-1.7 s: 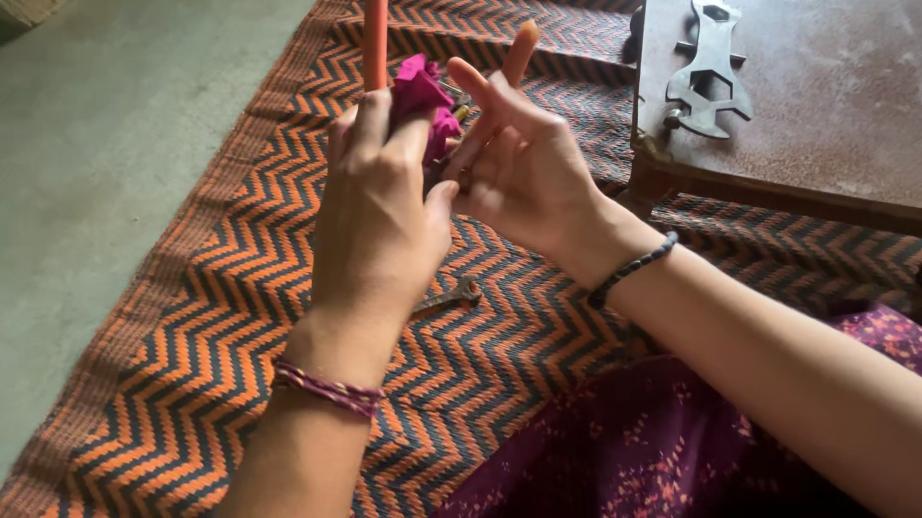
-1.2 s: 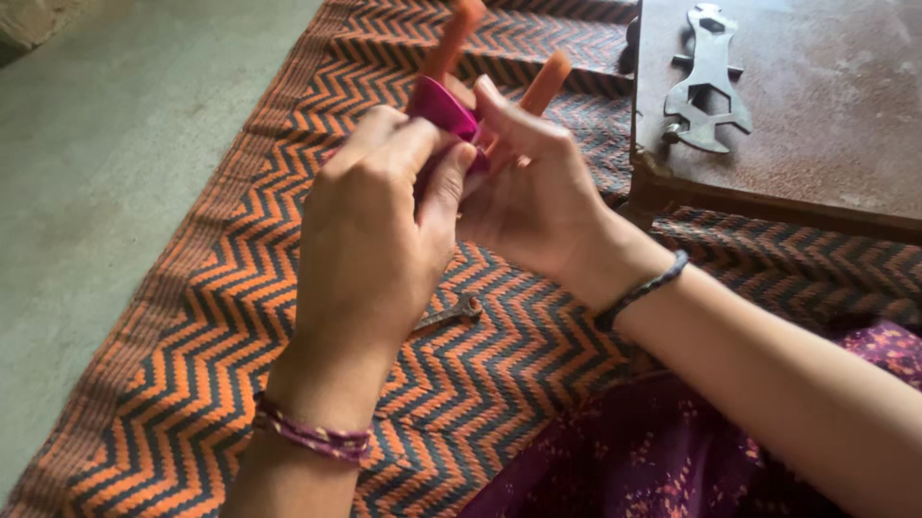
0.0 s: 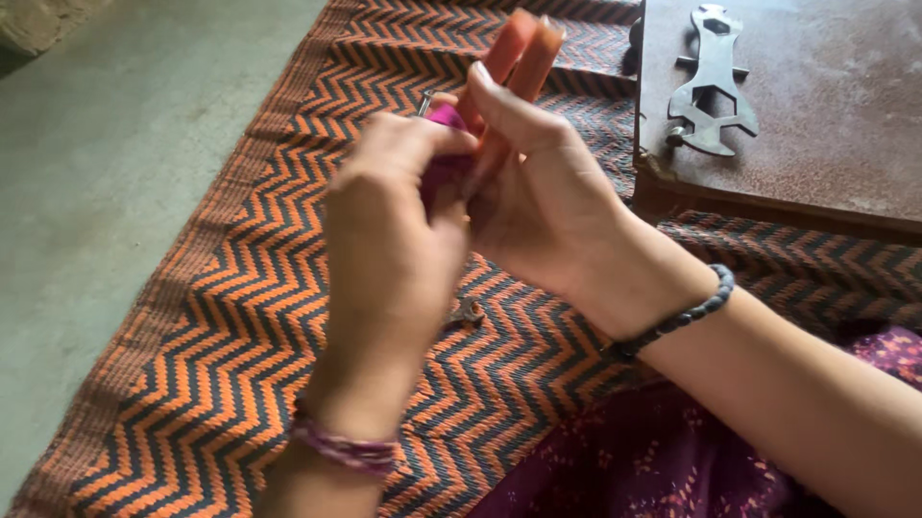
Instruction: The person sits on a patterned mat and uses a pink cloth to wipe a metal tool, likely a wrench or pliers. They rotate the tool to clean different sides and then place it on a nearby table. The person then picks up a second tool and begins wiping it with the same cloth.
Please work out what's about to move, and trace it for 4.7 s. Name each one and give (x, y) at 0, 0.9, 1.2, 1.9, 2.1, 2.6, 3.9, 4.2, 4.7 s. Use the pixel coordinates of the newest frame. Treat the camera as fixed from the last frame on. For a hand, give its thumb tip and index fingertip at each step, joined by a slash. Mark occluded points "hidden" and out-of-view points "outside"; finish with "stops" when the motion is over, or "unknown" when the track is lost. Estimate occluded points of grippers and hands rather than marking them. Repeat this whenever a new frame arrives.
orange-handled pliers: (483, 158) (490, 144) (481, 164) (484, 169) (510, 164) (492, 116) (451, 213) (471, 219) (464, 227)
pink cloth: (447, 155) (418, 144) (434, 143) (427, 148) (443, 123) (428, 77) (464, 134) (480, 127) (455, 177)
left hand: (442, 168)/(450, 143) (435, 173)/(420, 129) (425, 192)/(429, 155) (445, 220)/(423, 190) (445, 223)/(429, 188) (388, 230)/(385, 148) (422, 181)/(427, 148) (437, 163)/(445, 124) (433, 208)/(449, 171)
right hand: (481, 45)/(464, 97) (491, 106)/(502, 77) (481, 119)/(484, 94) (500, 97)/(474, 133) (565, 122)/(510, 116) (648, 118)/(526, 77) (430, 247)/(424, 217) (439, 250)/(438, 236) (461, 263)/(462, 256)

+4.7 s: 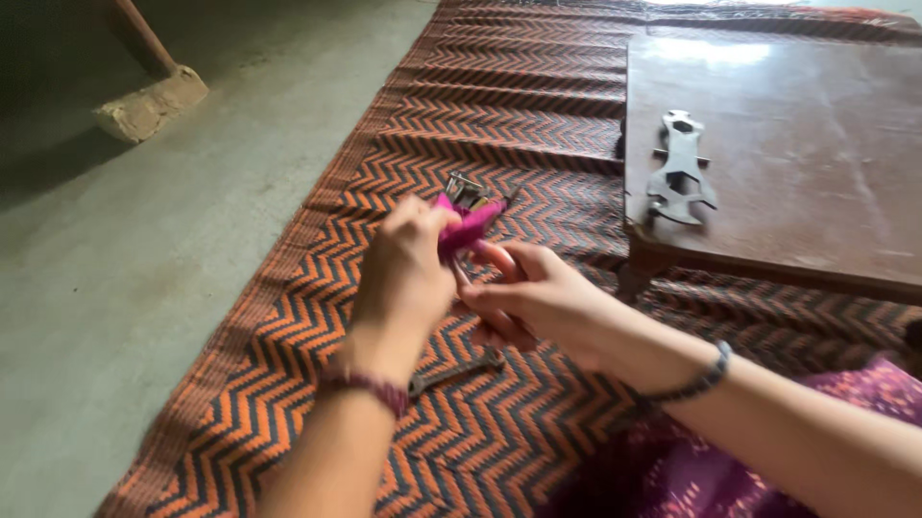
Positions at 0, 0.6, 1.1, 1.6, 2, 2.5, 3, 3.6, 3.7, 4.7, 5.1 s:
orange-handled pliers: (470, 262) (489, 280) (485, 275) (486, 279) (480, 269) (480, 269) (466, 280) (490, 292) (476, 293) (513, 290) (506, 263)
pink cloth: (464, 226) (467, 256) (486, 262) (481, 270) (480, 259) (468, 260) (450, 261) (490, 273) (456, 263) (516, 271) (510, 251)
left hand: (447, 249)/(459, 221) (467, 285)/(475, 265) (488, 285)/(488, 242) (484, 287)/(482, 259) (509, 283)/(499, 256) (459, 274)/(458, 242) (446, 272)/(457, 249) (475, 282)/(484, 258) (453, 268)/(458, 247) (493, 297)/(507, 249) (510, 267)/(494, 233)
right hand: (467, 288)/(468, 284) (479, 318)/(476, 283) (474, 326)/(472, 289) (475, 326)/(475, 293) (480, 328)/(472, 282) (477, 318)/(473, 271) (478, 340)/(471, 280) (481, 341)/(479, 299) (480, 352)/(475, 300) (496, 336)/(483, 296) (496, 321)/(492, 278)

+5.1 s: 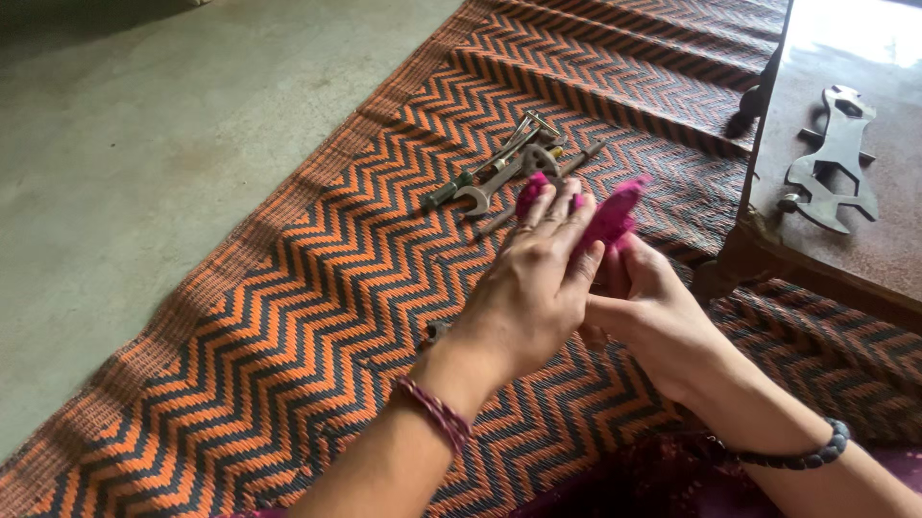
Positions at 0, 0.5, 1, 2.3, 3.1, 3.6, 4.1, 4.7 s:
orange-handled pliers: (583, 230) (563, 261) (530, 261) (546, 192) (548, 154) (494, 188) (524, 167) (497, 103)
pink cloth: (594, 216) (539, 192) (500, 196) (425, 84) (434, 84) (379, 164) (421, 174) (430, 67)
left hand: (591, 236)/(577, 189) (550, 218)/(540, 188) (518, 201)/(490, 161) (403, 33)/(406, 141) (421, 74)/(421, 110) (368, 121)/(373, 201) (388, 119)/(417, 169) (430, 101)/(412, 26)
right hand: (555, 298)/(559, 245) (535, 313)/(541, 250) (518, 335)/(523, 252) (607, 237)/(555, 194) (582, 207)/(557, 173) (537, 192)/(524, 179) (561, 176)/(555, 146) (544, 161)/(498, 128)

